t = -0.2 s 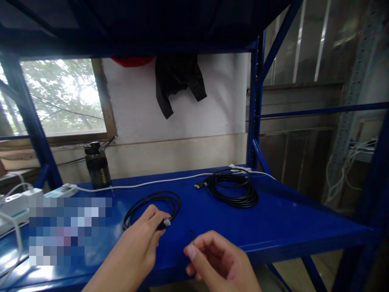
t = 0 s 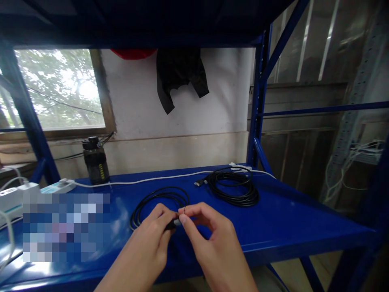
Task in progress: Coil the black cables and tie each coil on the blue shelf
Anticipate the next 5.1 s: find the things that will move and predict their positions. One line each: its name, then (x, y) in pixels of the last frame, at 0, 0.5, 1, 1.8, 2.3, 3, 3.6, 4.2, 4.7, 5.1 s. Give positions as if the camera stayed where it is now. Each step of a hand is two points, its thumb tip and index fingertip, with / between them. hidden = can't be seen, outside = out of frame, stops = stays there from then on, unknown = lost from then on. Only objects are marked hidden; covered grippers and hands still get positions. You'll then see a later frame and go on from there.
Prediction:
small coiled black cable: (160, 206) (162, 202) (160, 210) (162, 199) (163, 200) (166, 199) stops
black twist tie: (184, 212) (175, 206) (186, 200) (176, 207) (175, 208) stops
left hand: (169, 224)/(184, 221) (174, 214)/(183, 207) (174, 218)/(178, 210) (177, 199)/(179, 202) (176, 206)/(176, 207) stops
right hand: (182, 211)/(180, 219) (177, 211)/(173, 215) (189, 199)/(187, 204) (176, 209)/(172, 216) (175, 210)/(173, 218) (175, 211)/(173, 214) (175, 210)/(182, 207) (175, 211)/(183, 202) (175, 213)/(184, 205) (176, 211)/(181, 203)

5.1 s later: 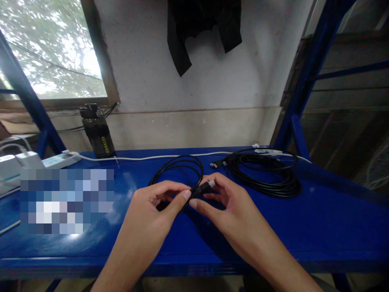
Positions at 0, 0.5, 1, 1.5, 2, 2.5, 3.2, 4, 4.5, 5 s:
small coiled black cable: (177, 179) (175, 187) (175, 188) (176, 189) (176, 188) (176, 189) (175, 189) (177, 184) (177, 185) (178, 189)
left hand: (192, 191)/(194, 194) (191, 198)/(195, 197) (190, 199)/(194, 203) (189, 197)/(192, 202) (190, 195)/(192, 204) (190, 194)/(193, 201) (193, 199)/(197, 198) (192, 203)/(195, 204) (190, 199)/(192, 198) (193, 199)/(194, 202)
right hand: (192, 198)/(198, 187) (192, 207)/(189, 198) (188, 204)/(184, 195) (188, 199)/(186, 198) (191, 200)/(190, 203) (191, 205)/(188, 209) (190, 200)/(193, 203) (192, 196)/(194, 205) (193, 202)/(188, 203) (188, 203)/(183, 203)

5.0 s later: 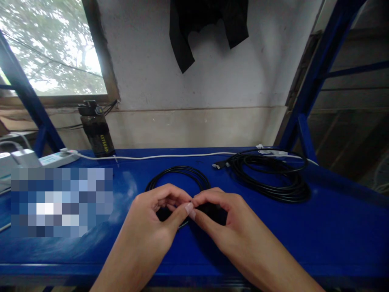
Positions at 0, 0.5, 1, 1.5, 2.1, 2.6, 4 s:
left hand: (194, 204)/(195, 207) (196, 200)/(196, 203) (192, 200)/(194, 205) (192, 198)/(198, 201) (193, 201)/(198, 204) (196, 205)/(202, 206) (189, 198)/(193, 208)
right hand: (189, 207)/(184, 208) (192, 205)/(188, 209) (194, 204)/(192, 210) (194, 202)/(192, 211) (192, 206)/(191, 212) (194, 204)/(196, 206) (195, 206)/(198, 214)

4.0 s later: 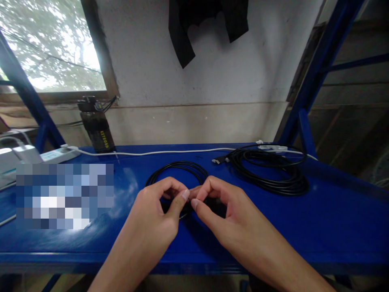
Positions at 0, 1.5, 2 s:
right hand: (195, 198)/(198, 206) (190, 199)/(191, 202) (191, 204)/(190, 207)

